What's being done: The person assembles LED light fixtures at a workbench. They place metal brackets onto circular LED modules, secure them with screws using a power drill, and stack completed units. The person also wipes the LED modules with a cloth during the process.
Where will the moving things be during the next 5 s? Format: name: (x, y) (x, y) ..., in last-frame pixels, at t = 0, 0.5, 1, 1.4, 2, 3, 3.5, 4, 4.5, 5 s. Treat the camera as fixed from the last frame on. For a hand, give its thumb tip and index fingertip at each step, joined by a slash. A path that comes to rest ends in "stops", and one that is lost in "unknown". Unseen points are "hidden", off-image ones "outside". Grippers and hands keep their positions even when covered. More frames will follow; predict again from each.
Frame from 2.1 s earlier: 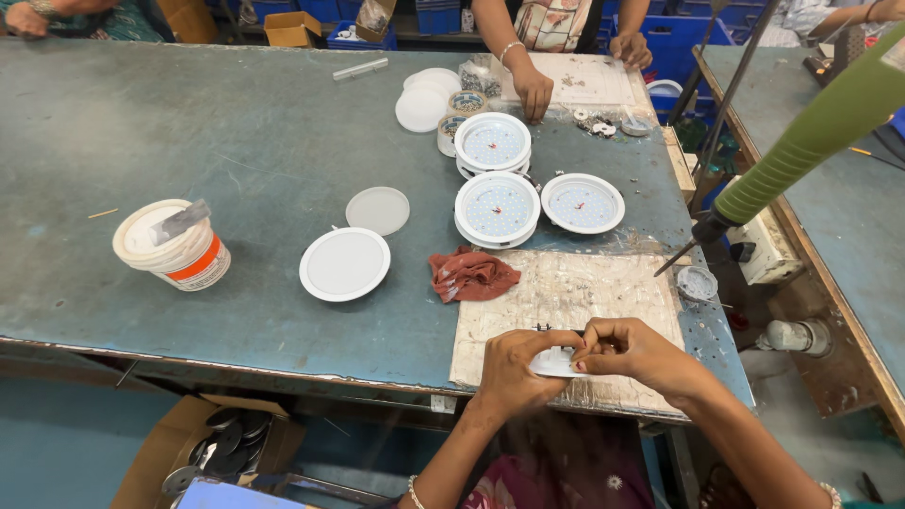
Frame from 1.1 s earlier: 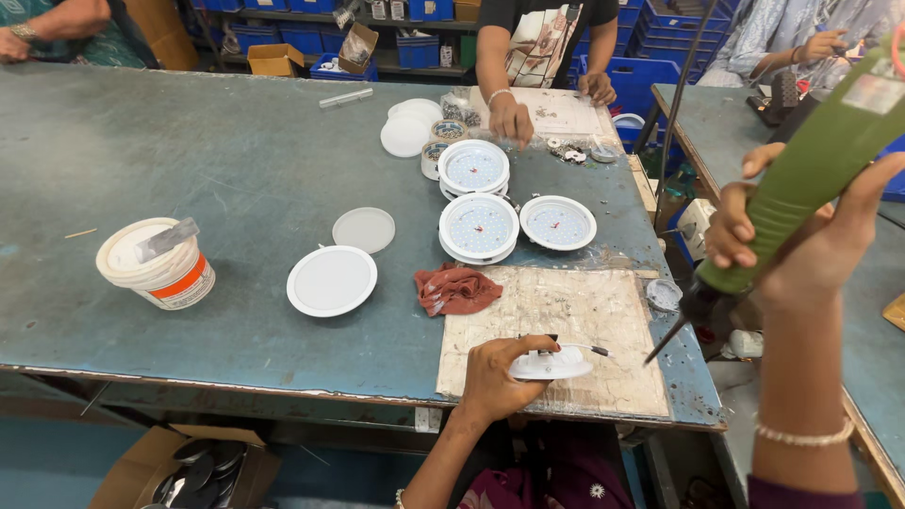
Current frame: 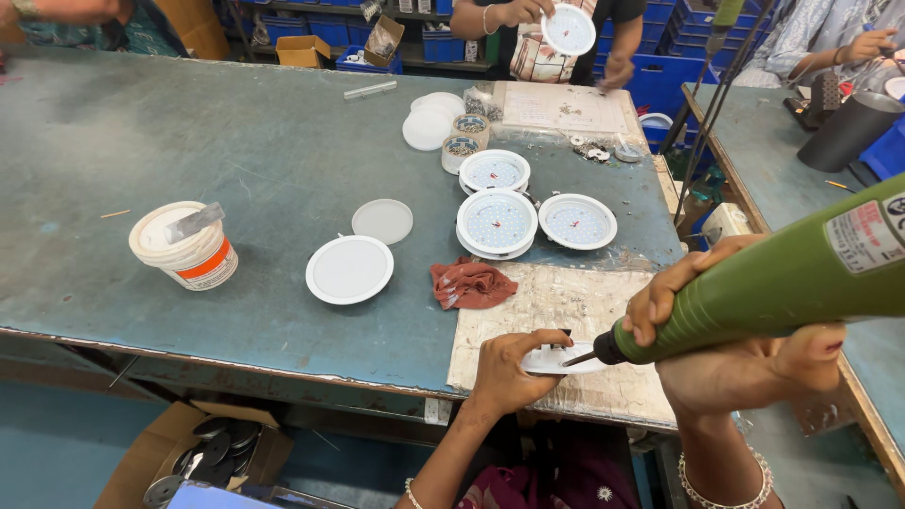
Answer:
white round LED light fixture: (560, 359) (560, 359) (556, 352) (527, 326) (364, 260) (302, 227) (332, 191) stops
white round LED light fixture: (349, 269) (349, 269) (349, 269) (349, 269) (349, 269) (292, 241) (304, 234) stops
white round LED module housing: (496, 221) (496, 221) (496, 221) (496, 221) (496, 221) (496, 221) (496, 221) (492, 219) (492, 190) (536, 342)
green electric screwdriver: hidden (724, 272) (720, 295) (733, 261) (734, 239) stops
left hand: (563, 367)/(567, 343) (563, 365)/(567, 341) (564, 360)/(564, 331) (526, 324)/(496, 267) (373, 280)/(392, 251) (339, 254)/(336, 219) (445, 257)/(434, 229) (518, 253)/(513, 245) (479, 202)/(475, 200) (542, 386)/(539, 348)
right hand: (842, 340)/(712, 258) (814, 346)/(696, 263) (794, 369)/(684, 282) (807, 207)/(758, 194) (759, 289)/(762, 283) (595, 357)/(599, 350) (591, 360)/(593, 355) (590, 359)/(593, 354) (590, 360)/(591, 355) (617, 363)/(616, 360)

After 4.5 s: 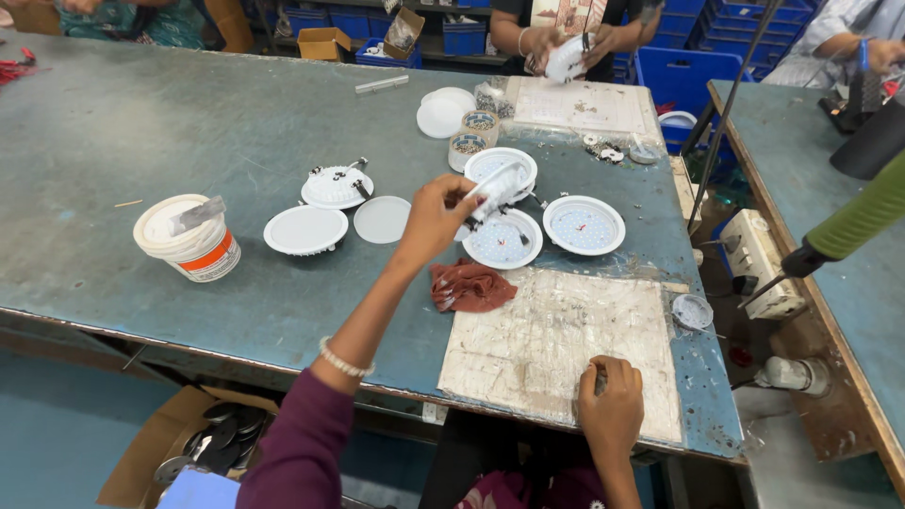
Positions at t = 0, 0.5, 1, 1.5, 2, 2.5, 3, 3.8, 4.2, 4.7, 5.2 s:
white round LED module housing: (493, 191) (534, 349) (532, 348) (536, 348) (531, 348) stops
reddish-brown cloth: (471, 287) (471, 287) (500, 287) (534, 317) (546, 353) (512, 369) (417, 344) (447, 337) (503, 314) (416, 376) (443, 386)
left hand: (482, 202)/(479, 200) (540, 393)/(539, 355) (492, 303)/(496, 283) (499, 324)/(502, 314) (493, 323)/(500, 314) (480, 323)/(488, 309) (420, 331)/(457, 305) (400, 327)/(443, 297) (406, 334)/(467, 297) (434, 366)/(487, 332) (472, 380)/(500, 348)
right hand: (593, 369)/(594, 364) (621, 373)/(620, 369) (551, 361)/(567, 324) (537, 322)/(542, 312) (565, 357)/(556, 357) (533, 375)/(523, 356) (453, 338)/(452, 301) (477, 351)/(473, 337) (523, 311)/(505, 314) (417, 394)/(412, 361) (457, 342)/(449, 356)

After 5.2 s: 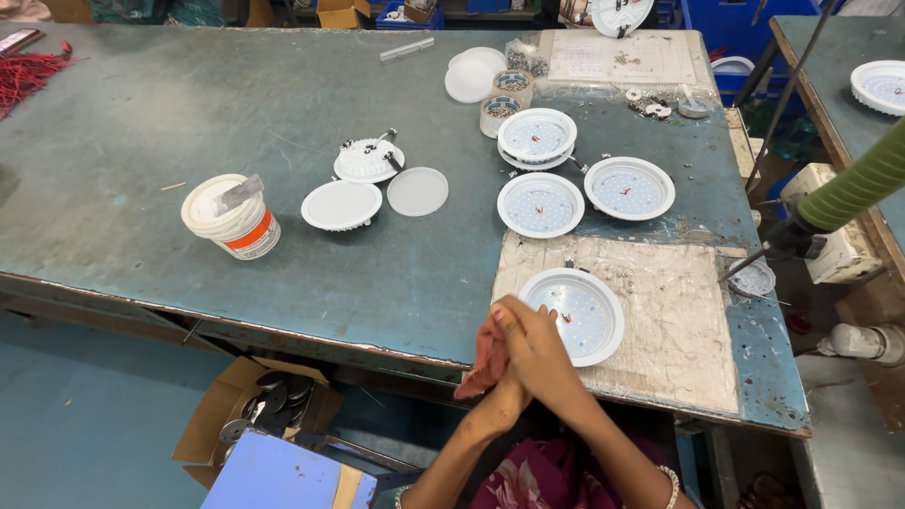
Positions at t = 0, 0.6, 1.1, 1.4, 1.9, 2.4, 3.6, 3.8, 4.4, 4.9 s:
white round LED module housing: (570, 317) (570, 317) (570, 317) (570, 317) (570, 317) (570, 317) (570, 317) (570, 317) (571, 318) (588, 321)
frosted round diffuser disc: (417, 191) (417, 191) (417, 191) (417, 191) (417, 191) (417, 191) (413, 189) (454, 192) (791, 414) (732, 428)
reddish-brown cloth: (486, 356) (535, 362) (548, 376) (546, 376) (552, 339) (575, 322) (537, 204) stops
left hand: (515, 350)/(541, 317) (422, 323)/(465, 264) (419, 324)/(465, 266) (426, 338)/(465, 271) (455, 348)/(483, 276) (623, 454)/(628, 382) (426, 187)/(414, 176) (486, 215)/(471, 204) (570, 279)/(551, 267) (582, 306)/(562, 296)
right hand: (499, 312)/(491, 326) (520, 362)/(539, 320) (564, 353)/(531, 344) (542, 357)/(532, 364) (554, 347)/(542, 329) (622, 330)/(588, 317) (773, 407)/(777, 384) (739, 404)/(765, 355) (810, 418)/(821, 402) (797, 457)/(791, 428)

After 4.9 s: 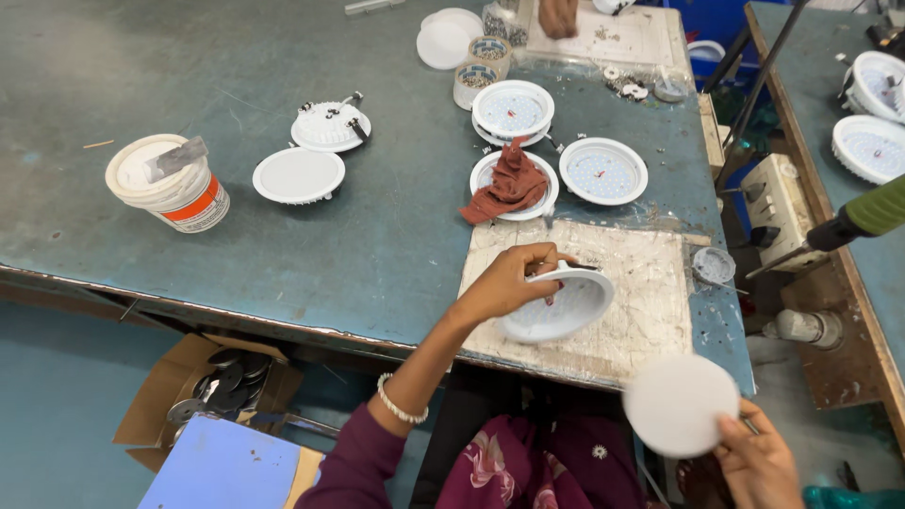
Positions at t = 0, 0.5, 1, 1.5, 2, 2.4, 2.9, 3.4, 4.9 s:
white round LED module housing: (556, 304) (573, 344) (563, 351) (563, 334) (556, 306) (559, 310) (541, 316) (561, 328) (570, 366)
frosted round diffuser disc: (682, 404) (596, 407) (569, 381) (575, 353) (569, 319) (572, 324) (550, 317) (574, 343) hidden
left hand: (551, 290)/(531, 279) (557, 352)/(531, 346) (563, 371)/(584, 336) (565, 350)/(578, 314) (564, 334)/(569, 286) (570, 323)/(570, 289) (528, 289)/(529, 267) (572, 356)/(570, 290) (572, 374)/(591, 341)
right hand: (736, 430)/(732, 404) (648, 447)/(635, 436) (600, 407)/(585, 391) (597, 372)/(589, 350) (571, 331)/(596, 307) (571, 330)/(598, 307) (571, 346)/(568, 324) (582, 351)/(582, 309) (595, 324)/(599, 353)

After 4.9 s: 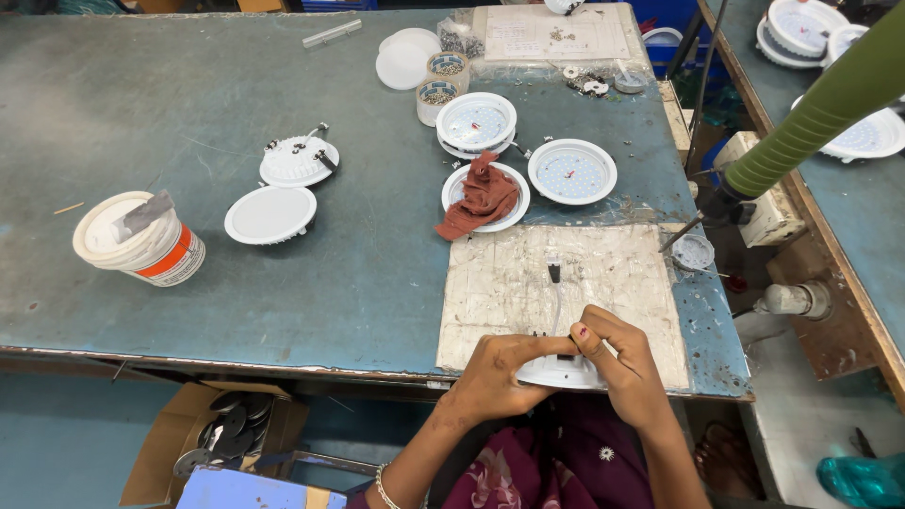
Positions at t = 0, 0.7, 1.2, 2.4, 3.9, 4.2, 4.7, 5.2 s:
left hand: (563, 381)/(576, 346) (557, 393)/(583, 370) (557, 390)/(578, 368) (576, 382)/(589, 349) (575, 376)/(593, 344) (583, 379)/(601, 347) (579, 369)/(594, 338) (585, 368)/(601, 343)
right hand: (577, 329)/(586, 356) (585, 262)/(581, 251) (606, 306)/(603, 302) (582, 374)/(587, 372) (591, 370)/(587, 368) (593, 371)/(616, 376) (585, 361)/(598, 368) (591, 363)/(593, 363)

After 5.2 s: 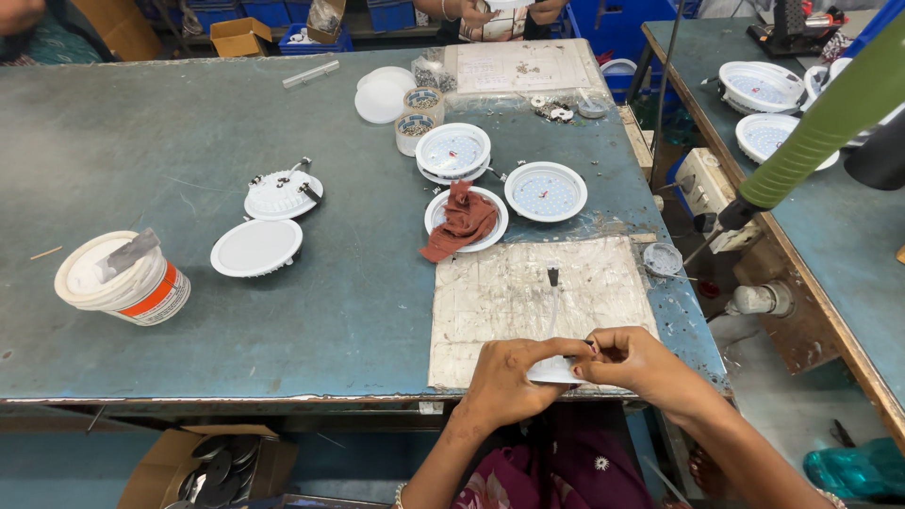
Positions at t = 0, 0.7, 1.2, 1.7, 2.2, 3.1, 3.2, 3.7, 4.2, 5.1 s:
white round LED module housing: (559, 369) (563, 368) (563, 368) (562, 367) (562, 363) (556, 363) (556, 364) (512, 340) (525, 330) (541, 372)
green electric screwdriver: (817, 131) (817, 131) (795, 113) (845, 240) (807, 296) (780, 303) (783, 305) (781, 138) (763, 107) (763, 107)
left hand: (571, 378)/(585, 352) (564, 380)/(580, 352) (562, 381)/(580, 353) (561, 380)/(577, 350) (561, 380)/(578, 348) (560, 377)/(573, 346) (563, 379)/(575, 348) (500, 338)/(461, 288) (487, 327)/(489, 307) (533, 375)/(522, 338)
right hand: (577, 374)/(580, 374) (628, 316)/(627, 304) (842, 138)/(763, 129) outside/(784, 255) outside/(762, 251) (889, 377)/(712, 279) (893, 390)/(711, 288) (863, 165)/(733, 167) (560, 350)/(566, 315) (539, 348)/(540, 351)

